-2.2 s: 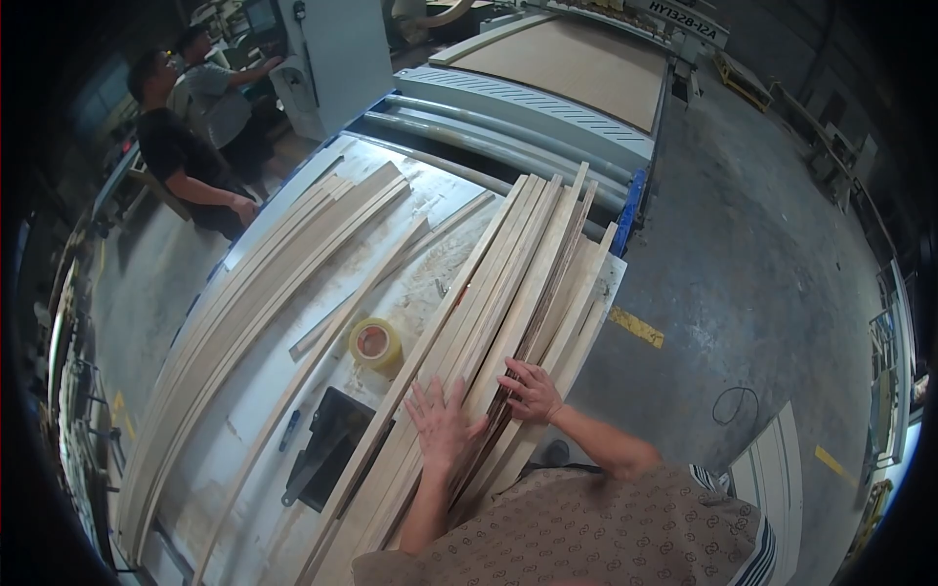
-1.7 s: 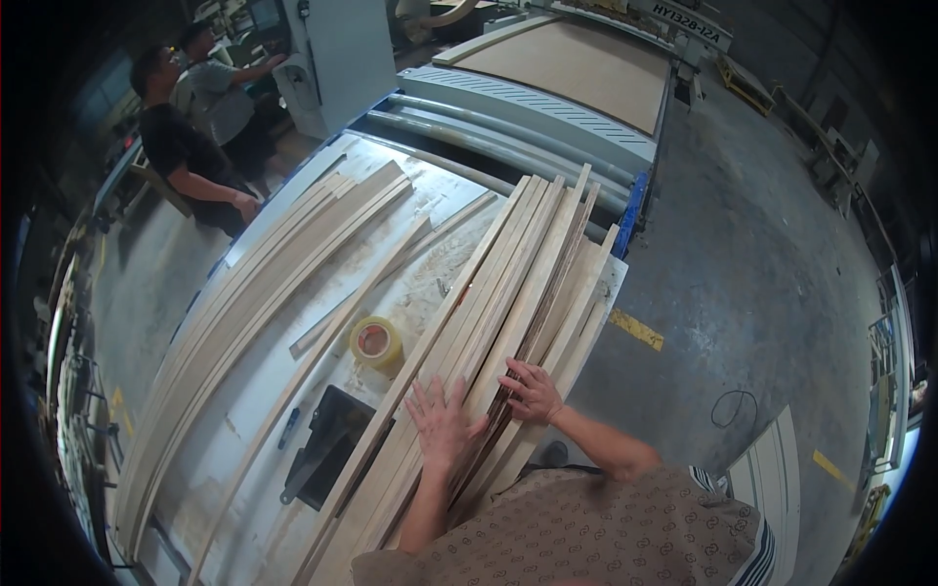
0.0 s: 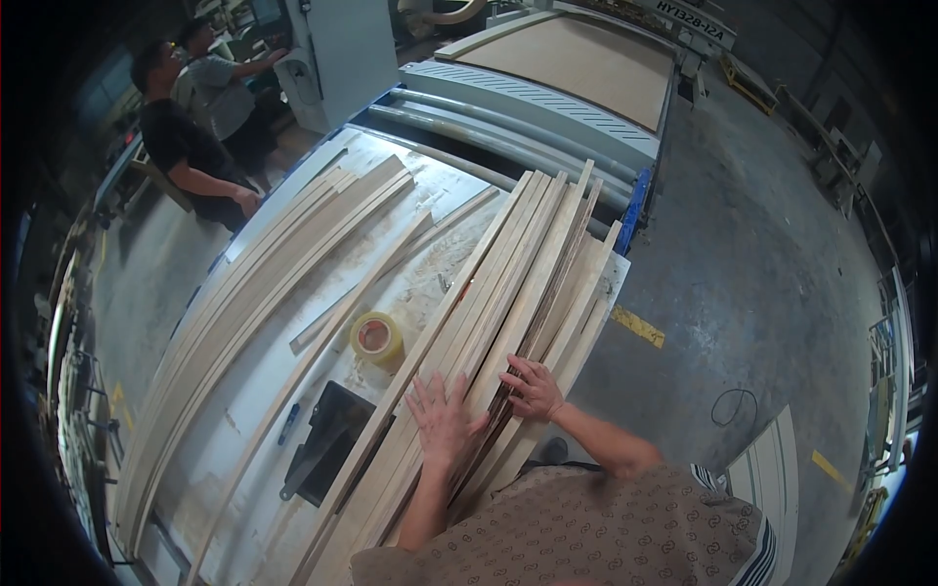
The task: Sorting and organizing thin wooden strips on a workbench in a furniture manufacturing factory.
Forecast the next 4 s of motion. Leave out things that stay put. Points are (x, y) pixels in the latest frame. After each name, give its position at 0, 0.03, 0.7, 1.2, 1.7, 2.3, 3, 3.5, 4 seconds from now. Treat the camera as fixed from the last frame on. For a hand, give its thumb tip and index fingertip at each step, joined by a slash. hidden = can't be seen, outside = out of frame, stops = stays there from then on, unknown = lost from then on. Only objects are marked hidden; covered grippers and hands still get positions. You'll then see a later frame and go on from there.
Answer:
right hand: (510, 398)/(501, 375) (510, 398)/(501, 375) (510, 399)/(500, 375) (511, 399)/(501, 375) (511, 399)/(500, 375) (512, 398)/(501, 375) (510, 398)/(499, 375) (511, 400)/(502, 378) (546, 445)/(545, 433)

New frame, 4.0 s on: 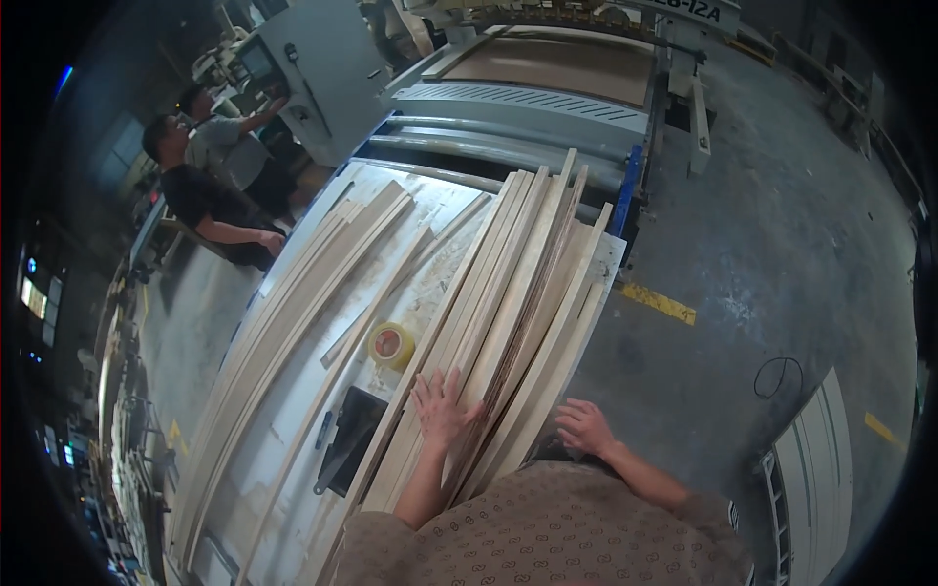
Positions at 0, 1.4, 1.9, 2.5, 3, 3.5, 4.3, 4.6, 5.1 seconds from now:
right hand: (560, 432)/(558, 420) (600, 501)/(603, 498) (589, 494)/(593, 489) (587, 491)/(588, 489) stops

